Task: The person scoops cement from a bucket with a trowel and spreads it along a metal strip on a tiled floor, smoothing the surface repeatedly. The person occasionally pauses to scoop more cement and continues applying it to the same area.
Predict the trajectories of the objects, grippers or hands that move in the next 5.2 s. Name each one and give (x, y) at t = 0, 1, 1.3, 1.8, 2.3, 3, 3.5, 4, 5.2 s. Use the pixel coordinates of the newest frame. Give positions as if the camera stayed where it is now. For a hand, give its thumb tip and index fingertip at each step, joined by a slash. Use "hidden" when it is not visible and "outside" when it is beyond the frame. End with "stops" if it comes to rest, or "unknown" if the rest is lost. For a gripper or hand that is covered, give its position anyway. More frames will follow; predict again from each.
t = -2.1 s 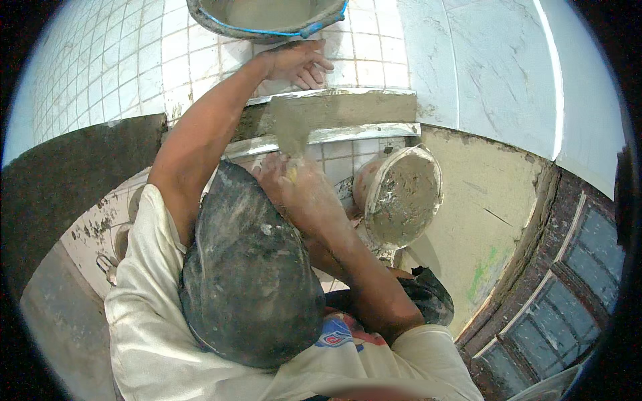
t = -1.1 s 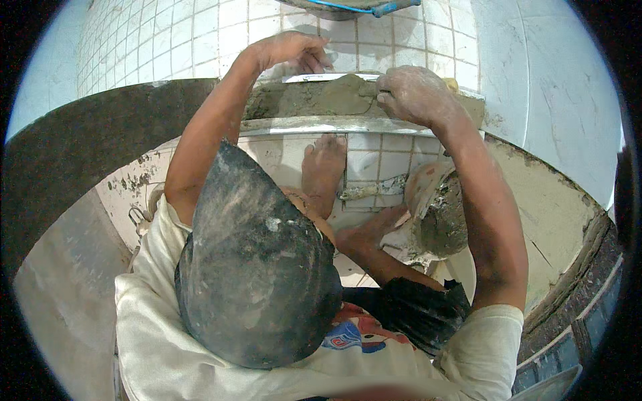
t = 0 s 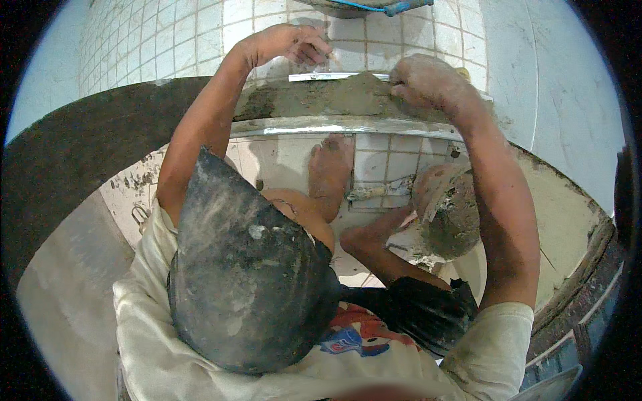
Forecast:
wooden-handled trowel: (376, 92) (393, 94) (402, 94) (419, 97) (408, 89) (406, 88) (420, 100) (449, 93) (410, 81)
left hand: (303, 57)/(328, 51) (327, 42)/(333, 60) (328, 42)/(332, 58) (330, 38)/(334, 59) (335, 39)/(338, 58) (333, 40)/(336, 59) (339, 41)/(339, 60) (353, 49)/(343, 68) (342, 53)/(349, 53)
right hand: (397, 89)/(401, 82) (414, 93)/(418, 85) (426, 96)/(427, 87) (443, 102)/(445, 95) (433, 97)/(437, 91) (428, 97)/(432, 93) (441, 107)/(441, 98) (467, 98)/(470, 96) (406, 64)/(390, 59)

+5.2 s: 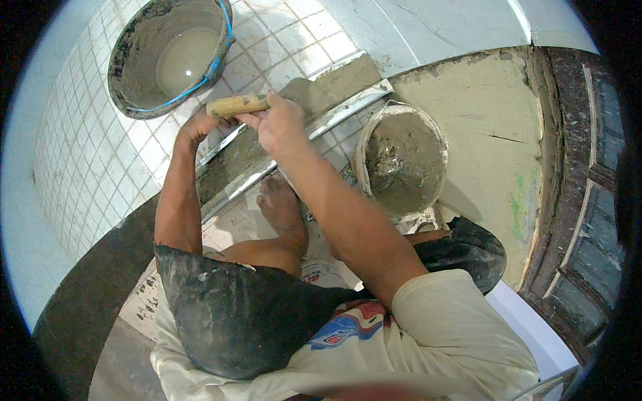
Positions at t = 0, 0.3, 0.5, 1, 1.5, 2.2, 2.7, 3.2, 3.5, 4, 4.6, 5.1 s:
wooden-handled trowel: (286, 97) (297, 81) (285, 70) (286, 102) (260, 99) (316, 69) (331, 75) (316, 70) (339, 72) (318, 66) (299, 89) (256, 131)
left hand: (230, 114)/(236, 109) (232, 101)/(240, 108) (231, 104)/(238, 105) (238, 107)/(243, 105) (227, 97)/(237, 105) (232, 98)/(244, 116) (229, 98)/(240, 113) (230, 98)/(242, 115) (229, 97)/(245, 117) (228, 99)/(244, 114) (221, 102)/(239, 115) (188, 110)/(213, 105)
right hand: (272, 88)/(261, 93) (280, 72)/(270, 77) (267, 69)/(257, 74) (266, 102)/(259, 105) (245, 108)/(239, 112) (299, 61)/(289, 65) (316, 67)/(305, 72) (300, 67)/(292, 72) (329, 62)/(317, 66) (303, 63)/(295, 74) (273, 96)/(274, 107) (245, 151)/(250, 155)

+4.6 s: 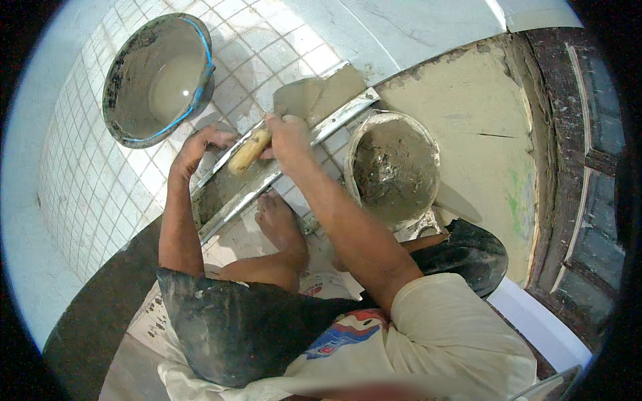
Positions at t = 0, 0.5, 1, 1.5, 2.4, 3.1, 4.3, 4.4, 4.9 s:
wooden-handled trowel: (287, 106) (249, 151) (279, 127) (255, 144) (296, 98) (282, 111) (251, 147) (264, 121) (438, 127)
left hand: (214, 124)/(232, 136) (178, 138)/(203, 130) (195, 179)/(198, 179) (197, 180)/(202, 179) (196, 176)/(200, 181) (195, 181)/(201, 180) (186, 188)/(191, 182) (174, 189)/(184, 186) (231, 281)/(237, 269)
right hand: (262, 116)/(265, 125) (239, 171)/(245, 174) (300, 122)/(304, 111) (267, 137)/(273, 128) (310, 96)/(317, 89) (294, 102)/(297, 94) (262, 137)/(267, 125) (279, 114)/(288, 102) (462, 133)/(469, 132)

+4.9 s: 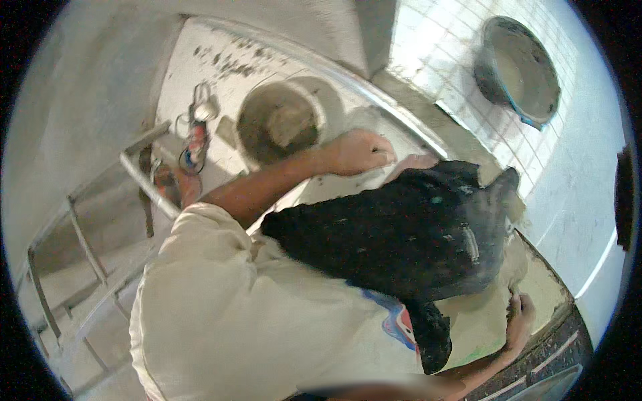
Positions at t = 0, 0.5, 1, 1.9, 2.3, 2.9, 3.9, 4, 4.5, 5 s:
wooden-handled trowel: (513, 279) (504, 304) (476, 277) (459, 254) (465, 259) (487, 264) (495, 273) (491, 269) (495, 281) (509, 288)
white cement bucket: (464, 263) (464, 263) (464, 263) (466, 258) (475, 263) (504, 268) (510, 282) (504, 283) (485, 252) (475, 257)
left hand: (387, 153)/(385, 153) (256, 107)/(259, 107) (249, 75)/(252, 49) (453, 239)/(455, 239) (457, 242)/(473, 238) (483, 247)/(510, 236) (483, 258)/(508, 242) (481, 262)/(507, 244) (464, 241)/(481, 231) (461, 241)/(475, 227)
right hand: (516, 294)/(513, 299) (495, 326)/(496, 323) (470, 298)/(472, 292) (452, 273)/(450, 270) (455, 275)/(453, 273) (474, 284)/(474, 282) (484, 296)/(488, 293) (478, 291)/(483, 289) (471, 306)/(481, 305) (490, 302)/(498, 304)

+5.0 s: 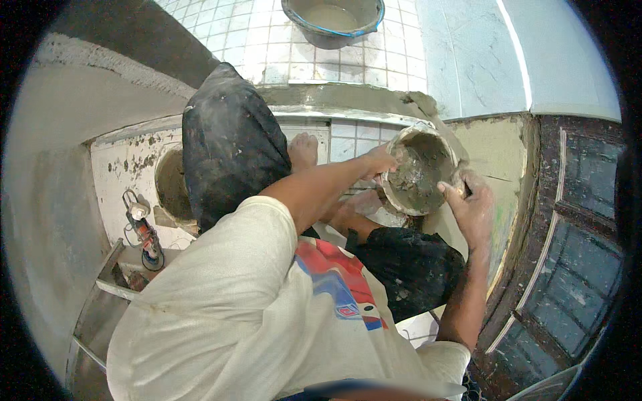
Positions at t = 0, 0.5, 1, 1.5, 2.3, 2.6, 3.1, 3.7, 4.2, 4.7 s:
wooden-handled trowel: (451, 158) (388, 94) (333, 102) (339, 94) (362, 94) (345, 91) (338, 93) (344, 95) (363, 92) (352, 93)
left hand: (396, 168)/(401, 149) (289, 103)/(277, 96) (296, 81)/(298, 84) (294, 85)/(297, 84) stops
right hand: (444, 183)/(457, 179) (404, 124)/(411, 118) (351, 110)/(352, 106) (353, 92)/(361, 96) (374, 93)/(382, 98) (361, 90)/(370, 94) (352, 88)/(361, 89) (357, 84)/(369, 84) (371, 94)/(385, 101) (369, 92)/(374, 93)

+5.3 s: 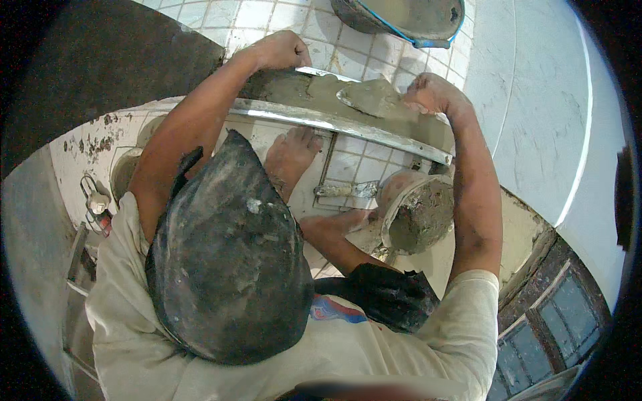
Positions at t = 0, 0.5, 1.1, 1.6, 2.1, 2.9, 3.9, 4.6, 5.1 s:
wooden-handled trowel: (387, 101) (470, 234) (413, 225) (406, 224) (418, 209) (390, 218) (352, 121) (355, 99) (356, 94)
left hand: (300, 64)/(306, 65) (391, 166)/(392, 146) (393, 197)/(416, 175) (396, 199)/(411, 176) (395, 167)/(400, 153) (387, 208)/(404, 181) (323, 46)/(308, 65) stops
right hand: (410, 106)/(419, 105) (475, 263)/(481, 248) (416, 238)/(418, 235) (408, 241)/(416, 234) (429, 229)/(431, 218) (381, 240)/(389, 240) (366, 153)/(371, 148) (374, 107)/(378, 116) (378, 109)/(381, 107)

